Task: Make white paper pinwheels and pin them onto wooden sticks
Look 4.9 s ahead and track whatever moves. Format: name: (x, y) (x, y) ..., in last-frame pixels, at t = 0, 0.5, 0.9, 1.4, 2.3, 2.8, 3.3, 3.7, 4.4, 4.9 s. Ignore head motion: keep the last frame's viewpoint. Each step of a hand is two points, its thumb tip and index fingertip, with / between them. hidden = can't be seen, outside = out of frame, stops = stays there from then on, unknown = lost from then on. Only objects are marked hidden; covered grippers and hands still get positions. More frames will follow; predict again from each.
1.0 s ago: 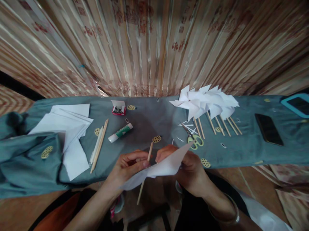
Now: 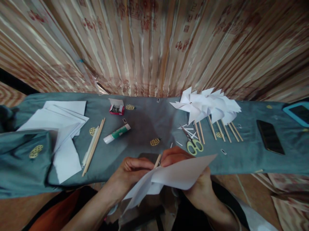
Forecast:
white paper pinwheel: (162, 176) (159, 177) (158, 173) (155, 151) (151, 149) (146, 163) stops
wooden stick: (155, 166) (155, 166) (156, 165) (142, 188) (150, 201) (146, 212) (147, 212) (146, 211) (148, 209) (149, 207)
left hand: (155, 174)/(158, 171) (155, 174)/(156, 171) (155, 174)/(155, 171) (155, 169)/(154, 166) (159, 184)/(159, 176) (151, 200)/(150, 191) (152, 197)/(153, 187) (151, 195)/(152, 193) (152, 192)/(154, 189) (151, 193)/(154, 185)
right hand: (174, 167)/(163, 167) (186, 168)/(162, 170) (163, 169)/(161, 167) (156, 152)/(157, 150) (152, 152)/(154, 148) (146, 165)/(146, 161) (148, 165)/(149, 158) (149, 164)/(152, 157) (148, 163)/(151, 156) (149, 164)/(151, 158)

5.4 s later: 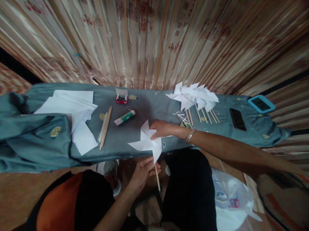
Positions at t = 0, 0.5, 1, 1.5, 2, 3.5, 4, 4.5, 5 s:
white paper pinwheel: (151, 139) (156, 139) (160, 140) stops
wooden stick: (155, 166) (161, 164) (164, 163) (164, 163) (164, 163) (165, 163) (165, 162) (165, 161) (166, 159)
left hand: (158, 161)/(159, 160) (165, 160)/(165, 160) (169, 160)/(168, 159) (168, 160)/(168, 160) (168, 160)/(168, 161) (170, 159)/(169, 160) (169, 159)/(168, 160) (171, 158)/(167, 158) (172, 158)/(167, 158)
right hand: (152, 139)/(153, 137) (157, 139)/(156, 135) (162, 140)/(162, 136) (162, 140)/(162, 135) (162, 139)/(161, 136) (162, 139)/(161, 135) (161, 139)/(161, 135) (162, 138)/(160, 133) (162, 138)/(158, 132)

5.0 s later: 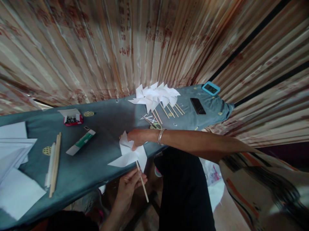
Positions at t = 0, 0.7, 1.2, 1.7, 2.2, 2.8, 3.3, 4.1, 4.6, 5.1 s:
white paper pinwheel: (132, 151) (132, 152) (132, 151) (133, 152) (134, 151) (133, 152) (133, 151) (127, 148) (106, 122) (114, 120)
wooden stick: (140, 174) (141, 174) (140, 175) (140, 175) (139, 176) (140, 175) (141, 173) (135, 174) (118, 151) (122, 142)
left hand: (143, 171)/(143, 170) (144, 170)/(145, 169) (143, 171)/(144, 170) (143, 172)/(144, 171) (142, 172)/(143, 171) (143, 172)/(145, 170) (144, 171)/(146, 170) (138, 171)/(140, 169) (123, 147)/(124, 146) (126, 138)/(127, 139)
right hand: (134, 150)/(130, 145) (134, 151)/(131, 145) (134, 151)/(130, 145) (134, 152)/(130, 147) (135, 152)/(131, 147) (135, 151)/(131, 146) (135, 151)/(131, 146) (131, 135)/(132, 127) (137, 118)/(137, 121) (127, 125)/(128, 123)

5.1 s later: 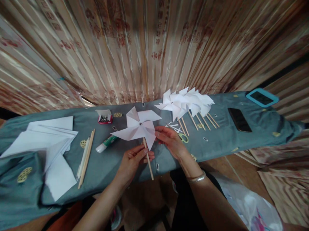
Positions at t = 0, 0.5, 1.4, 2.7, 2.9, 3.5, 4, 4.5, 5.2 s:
white paper pinwheel: (141, 125) (150, 124) (141, 120) (141, 111) (147, 113) (149, 115) (150, 117) (152, 118) (144, 116)
wooden stick: (147, 151) (154, 150) (147, 144) (146, 136) (149, 138) (150, 140) (151, 145) (150, 147) (145, 142)
left hand: (152, 149)/(151, 148) (159, 150)/(158, 147) (153, 145)/(151, 142) (150, 143)/(148, 141) (154, 145)/(151, 143) (155, 148)/(152, 146) (154, 150)/(152, 146) (153, 152)/(151, 148) (149, 149)/(146, 145)
right hand: (155, 134)/(154, 130) (160, 132)/(160, 130) (156, 139)/(155, 138) (153, 143)/(153, 143) (161, 132)/(161, 133) (157, 137)/(159, 138) (152, 141)/(153, 143) (178, 120)/(177, 118) (163, 131)/(164, 133)

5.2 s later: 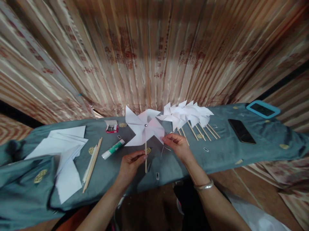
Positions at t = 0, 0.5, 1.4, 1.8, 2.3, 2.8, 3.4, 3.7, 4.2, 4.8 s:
white paper pinwheel: (146, 125) (145, 125) (152, 129) (152, 130) (149, 128) (147, 127) (146, 126) (147, 126) (146, 126) (150, 130)
wooden stick: (146, 149) (146, 148) (149, 160) (149, 160) (147, 154) (146, 151) (146, 150) (146, 157) (146, 154) (148, 157)
left hand: (149, 156)/(147, 152) (149, 155)/(147, 152) (153, 162)/(151, 159) (152, 162)/(151, 159) (149, 160)/(148, 156) (149, 159)/(147, 155) (149, 157)/(147, 155) (150, 157)/(148, 155) (149, 158)/(148, 155) (150, 162)/(150, 159)
right hand: (162, 139)/(163, 141) (151, 148)/(155, 149) (177, 125)/(173, 126) (172, 128)/(168, 129) (167, 134)/(167, 137) (160, 139)/(162, 143) (153, 145)/(155, 149) (150, 146)/(152, 150) (153, 145)/(154, 151) (169, 130)/(169, 130)

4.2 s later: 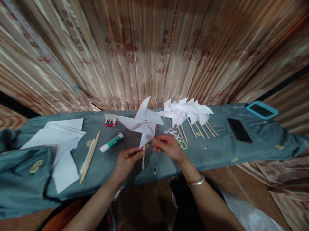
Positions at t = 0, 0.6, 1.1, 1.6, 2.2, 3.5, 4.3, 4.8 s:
white paper pinwheel: (145, 121) (149, 125) (146, 122) (142, 121) (143, 121) (149, 131) (143, 130) (140, 127)
wooden stick: (144, 148) (146, 152) (144, 148) (142, 145) (142, 145) (145, 162) (139, 157) (138, 152)
left hand: (147, 152)/(146, 149) (148, 157)/(147, 154) (146, 154)/(144, 151) (145, 152)/(143, 149) (145, 152)/(144, 149) (148, 164)/(147, 160) (141, 163)/(140, 159) (139, 159)/(139, 156)
right hand: (152, 140)/(152, 146) (168, 126)/(168, 126) (164, 130)/(164, 132) (156, 136)/(158, 139) (147, 143)/(151, 146) (171, 126)/(168, 126) (162, 134)/(164, 135) (157, 137)/(159, 138)

